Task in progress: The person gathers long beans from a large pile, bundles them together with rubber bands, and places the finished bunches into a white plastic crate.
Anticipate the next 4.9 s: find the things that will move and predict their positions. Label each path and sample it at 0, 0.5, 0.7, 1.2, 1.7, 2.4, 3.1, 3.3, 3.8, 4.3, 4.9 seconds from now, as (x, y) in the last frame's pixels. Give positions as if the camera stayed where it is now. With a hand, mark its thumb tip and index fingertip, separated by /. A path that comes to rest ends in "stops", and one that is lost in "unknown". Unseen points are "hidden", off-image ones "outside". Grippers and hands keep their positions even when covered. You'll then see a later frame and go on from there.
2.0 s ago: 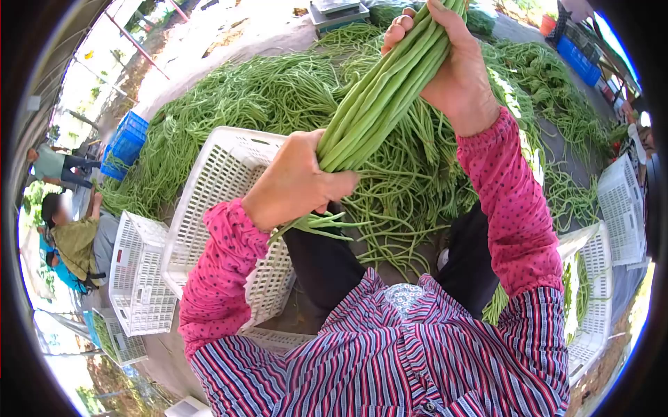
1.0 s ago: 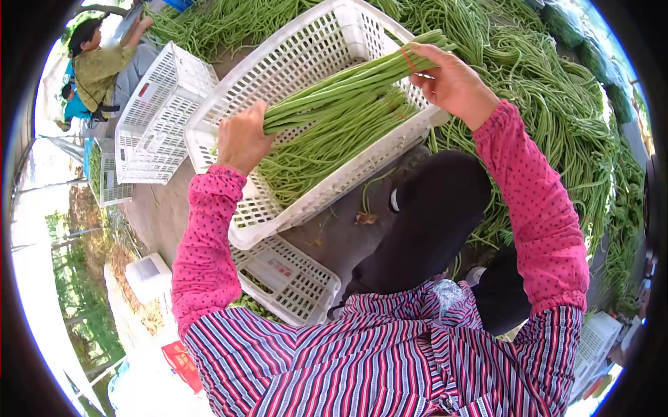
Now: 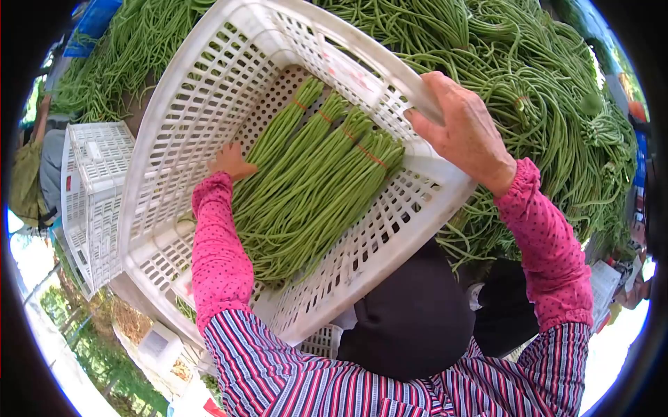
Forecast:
banded bunch of long beans: (266, 148) (265, 171) (271, 167) (279, 176) (330, 234) stops
banded bunch of long beans: hidden hidden hidden (583, 121) (615, 199) (610, 328) (593, 286) (583, 246) (616, 277) (608, 274) (596, 269)
handful of loose long beans: hidden hidden hidden hidden hidden hidden hidden (562, 325) (624, 296) (617, 288) (607, 288)
left hand: (253, 168)/(235, 143) (319, 119)/(305, 107) (318, 119)/(300, 107) (258, 206)/(253, 200) (467, 182)/(447, 146) unknown
right hand: (412, 115)/(422, 83) (406, 105)/(419, 91) (430, 92)/(436, 84) (594, 132)/(591, 109) (598, 232)/(605, 217) unknown

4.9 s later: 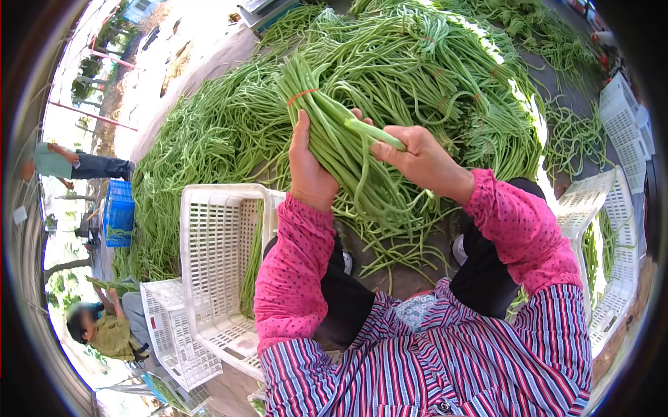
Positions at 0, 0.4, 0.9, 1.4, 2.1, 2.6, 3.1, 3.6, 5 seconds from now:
banded bunch of long beans: (344, 156) (312, 139) (335, 138) (317, 144) (361, 161) (326, 143) (359, 142) (356, 144) (319, 168)
handful of loose long beans: (388, 141) (443, 121) (409, 130) (409, 134) (396, 131) (420, 130) (403, 118) (402, 118) (414, 149)
left hand: (306, 111)/(338, 104) (250, 112)/(281, 88) (283, 105)/(324, 87) (260, 113)/(299, 93) (335, 123)/(360, 113) (275, 113)/(303, 95) (309, 108)/(346, 93) (353, 120)/(342, 100) (247, 115)/(261, 117)
right hand: (374, 148)/(379, 153) (429, 96)/(423, 110) (385, 118)/(385, 125) (397, 145)/(402, 153) (378, 140)/(385, 141) (406, 115)/(403, 121) (379, 126)/(373, 117) (379, 123)/(378, 123) (398, 132)/(401, 151)

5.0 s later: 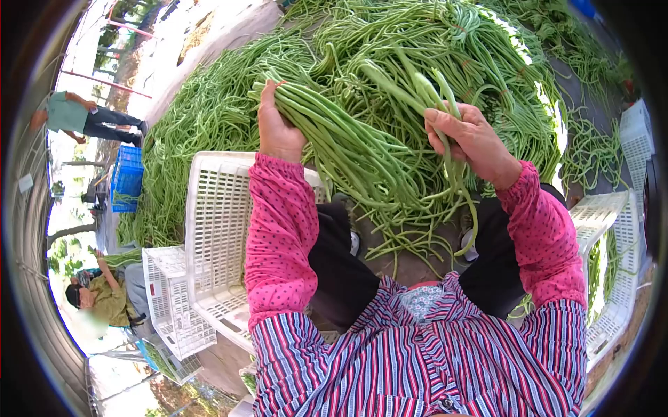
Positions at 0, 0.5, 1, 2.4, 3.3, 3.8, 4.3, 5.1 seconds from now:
banded bunch of long beans: (339, 141) (370, 131) (343, 125) (375, 132) (376, 137) (332, 113) (333, 122) (371, 86)
handful of loose long beans: (444, 130) (396, 110) (443, 127) (429, 115) (411, 132) (488, 121) hidden hidden
left hand: (269, 79)/(284, 82) (327, 73)/(345, 72) (284, 84)/(299, 81) (332, 74)/(342, 73) (330, 79)/(349, 77) (257, 89)/(281, 75) (255, 84)/(274, 72) (267, 31)/(303, 1)
right hand: (429, 111)/(429, 131) (376, 119)/(379, 116) (426, 112)/(418, 134) (407, 107)/(399, 123) (389, 141)/(396, 159) (486, 93)/(473, 102) unknown

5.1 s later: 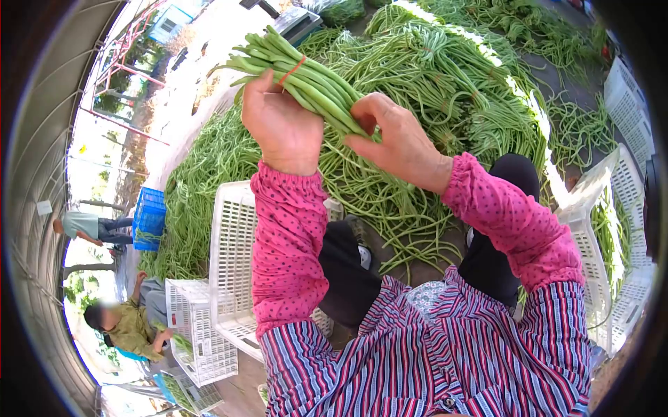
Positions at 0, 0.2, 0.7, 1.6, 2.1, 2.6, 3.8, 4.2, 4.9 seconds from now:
banded bunch of long beans: (329, 99) (335, 108) (347, 147) (317, 156) (326, 156) (311, 164) (319, 160) (287, 145) (328, 133)
few loose long beans: hidden hidden hidden (456, 162) (353, 123) (398, 140) (400, 146) (591, 120) hidden
left hand: (265, 75)/(283, 55) (298, 81)/(306, 62) (308, 106)/(309, 95) (241, 108)/(252, 113) (274, 95)/(287, 101) (253, 109)/(264, 111) (262, 105)/(275, 110) (226, 109)/(237, 115) (310, 70)/(312, 71)
right hand: (348, 135)/(359, 120) (361, 130)/(362, 123) (365, 131)/(360, 142) (446, 154)/(452, 168) (342, 132)/(337, 129) (381, 145)/(381, 151) (386, 159)/(388, 156) (615, 73)/(616, 84) (549, 87)/(546, 71)

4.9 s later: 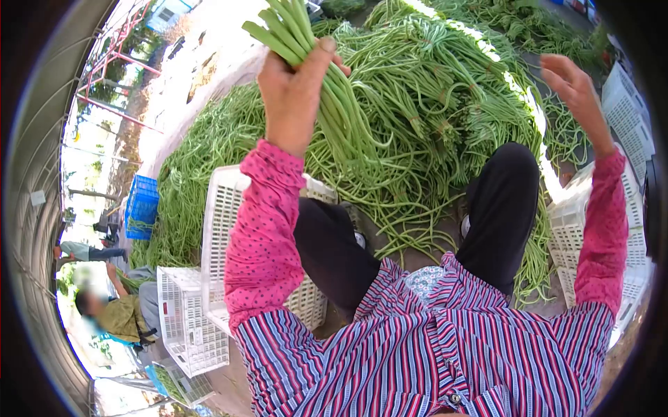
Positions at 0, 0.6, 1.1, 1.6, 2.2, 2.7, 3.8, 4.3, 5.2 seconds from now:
banded bunch of long beans: (334, 104) (383, 122) (378, 138) (431, 103) (448, 69) (440, 97) (409, 126) (372, 121) (383, 137)
left hand: (321, 41)/(321, 44) (375, 111)/(356, 86) (403, 114)/(385, 98) (439, 172)/(437, 154) (446, 137)/(423, 108) (386, 109)/(363, 76) (418, 175)/(443, 165) (404, 158)/(409, 147) (411, 179)/(405, 158)
right hand: (549, 77)/(546, 63) (346, 60)/(334, 62) (339, 77)/(335, 75) outside outside (411, 17)/(398, 15) (365, 12)/(372, 34) (388, 117)/(392, 117) (399, 167)/(408, 166)

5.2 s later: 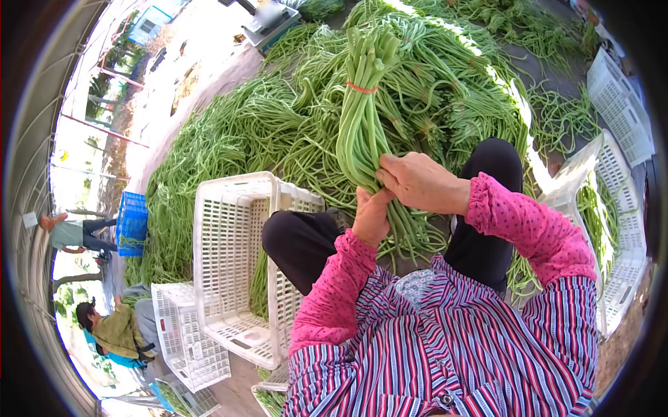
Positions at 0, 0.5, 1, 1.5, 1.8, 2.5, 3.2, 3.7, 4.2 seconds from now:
banded bunch of long beans: (363, 146) (358, 121) (343, 144) (318, 151) (304, 153) (310, 142) (327, 138) (331, 131) (348, 145)
single long bean: hidden hidden hidden (421, 178) (593, 85) hidden hidden hidden hidden
single long bean: hidden hidden hidden hidden hidden hidden (366, 154) (458, 207) hidden
left hand: (394, 187)/(387, 166) (399, 178)/(389, 158) (312, 102)/(331, 97) (254, 107)/(281, 102) (225, 105)/(258, 93) (210, 89)/(245, 73) (268, 72)/(282, 72) (272, 72)/(281, 75) (341, 86)/(350, 77)
right hand: (381, 177)/(390, 174) (377, 106)/(379, 125) (356, 149)/(360, 152) (433, 189)/(430, 194) unknown

